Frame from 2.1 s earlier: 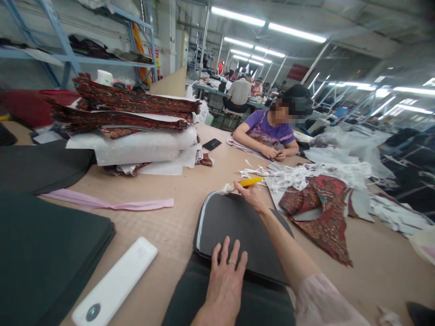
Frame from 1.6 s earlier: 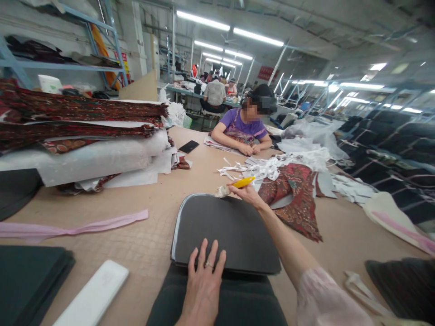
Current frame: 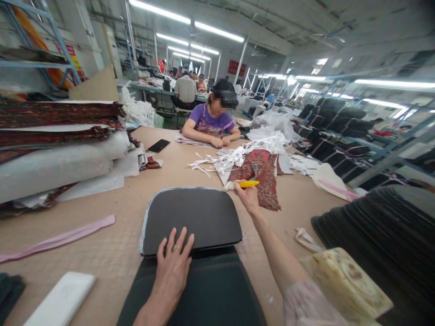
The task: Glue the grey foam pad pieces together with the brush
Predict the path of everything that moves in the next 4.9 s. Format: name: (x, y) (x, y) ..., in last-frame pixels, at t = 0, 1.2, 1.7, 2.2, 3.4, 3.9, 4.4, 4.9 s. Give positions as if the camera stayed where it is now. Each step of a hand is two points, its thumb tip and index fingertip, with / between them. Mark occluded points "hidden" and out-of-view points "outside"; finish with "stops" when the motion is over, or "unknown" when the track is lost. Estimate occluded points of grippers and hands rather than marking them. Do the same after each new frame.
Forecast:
yellow-handled glue brush: (242, 185) (258, 259) (199, 252) (288, 228) (198, 178) (259, 187) (293, 260) (326, 320)
grey foam pad: (191, 220) (191, 220) (191, 220) (191, 220) (192, 221) (192, 214) (210, 236) (221, 290)
left hand: (186, 253)/(194, 237) (159, 231)/(164, 214) (145, 238)/(155, 215) (184, 254)/(189, 226) (179, 250)/(188, 244) (175, 243)/(185, 238) (146, 291)/(151, 282) outside
right hand: (235, 184)/(234, 184) (241, 253)/(239, 247) (188, 253)/(188, 252) (275, 222)/(273, 219) (193, 180)/(192, 179) (249, 188)/(248, 183) (267, 257)/(268, 243) unknown

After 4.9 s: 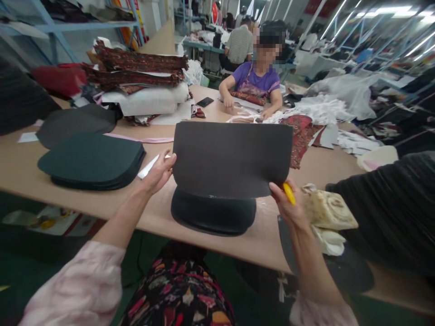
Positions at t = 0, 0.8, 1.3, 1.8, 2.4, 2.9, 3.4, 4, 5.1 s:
yellow-handled glue brush: (282, 176) (292, 217) (267, 204) (260, 206) (256, 205) (259, 204) (257, 203) (246, 205) (253, 211)
grey foam pad: (232, 159) (248, 170) (219, 181) (216, 185) (216, 186) (216, 186) (216, 186) (215, 189) (211, 200)
left hand: (175, 154)/(174, 147) (205, 182)/(207, 184) (191, 181)/(183, 161) unknown

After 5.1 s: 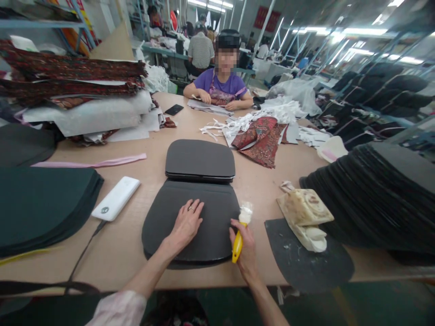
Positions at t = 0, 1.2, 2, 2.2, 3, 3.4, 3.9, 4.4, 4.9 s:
yellow-handled glue brush: (241, 232) (245, 235) (250, 232) (226, 226) (194, 211) stops
left hand: (197, 218)/(202, 205) (227, 190)/(224, 192) (221, 192)/(222, 179) (204, 197)/(206, 183) (156, 213)/(158, 205) (154, 210)/(158, 205) (156, 208)/(158, 203) (157, 209)/(160, 199) (158, 210)/(162, 199)
right hand: (233, 231)/(231, 223) (235, 234)/(234, 227) (231, 233)/(233, 225) (219, 232)/(219, 224) (185, 219)/(184, 209) stops

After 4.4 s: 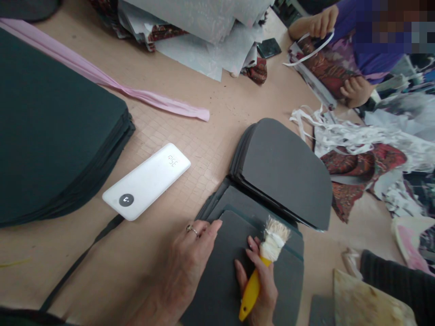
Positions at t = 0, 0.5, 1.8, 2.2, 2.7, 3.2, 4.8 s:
yellow-handled glue brush: (264, 265) (264, 265) (312, 302) (286, 278) (289, 291) (76, 284) outside
dark green fabric pad: (44, 125) (44, 125) (44, 125) (44, 125) outside hidden (249, 260)
left hand: (210, 234)/(222, 221) (210, 235)/(223, 222) (264, 275)/(277, 253) (217, 242)/(218, 208) outside unknown
right hand: (237, 261)/(244, 252) (239, 260)/(245, 251) (298, 298)/(298, 283) (270, 274)/(270, 260) (277, 297)/(270, 269) unknown

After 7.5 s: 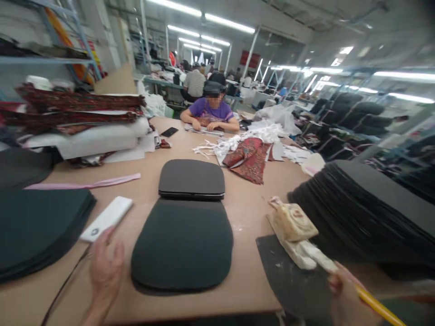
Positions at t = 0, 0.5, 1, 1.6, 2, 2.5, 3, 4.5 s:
yellow-handled glue brush: (350, 284) (198, 165) (165, 173) (165, 163) (181, 150) (189, 149) (223, 155) (186, 177)
right hand: (332, 267)/(333, 264) (190, 164)/(192, 165) (158, 173)/(160, 175) (158, 165)/(160, 167) (175, 149)/(178, 152) (185, 150)/(186, 151) (219, 154)/(220, 156) (180, 175)/(181, 176)

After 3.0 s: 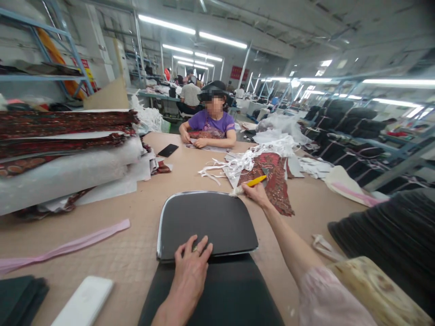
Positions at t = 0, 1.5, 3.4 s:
yellow-handled glue brush: (249, 185) (210, 249) (383, 287)
grey foam pad: (207, 224) (207, 224) (246, 198)
left hand: (204, 261)/(212, 247) (164, 225)/(173, 228) (96, 275)/(87, 235)
right hand: (242, 184)/(243, 186) (200, 247)/(200, 243) (338, 281)/(338, 260)

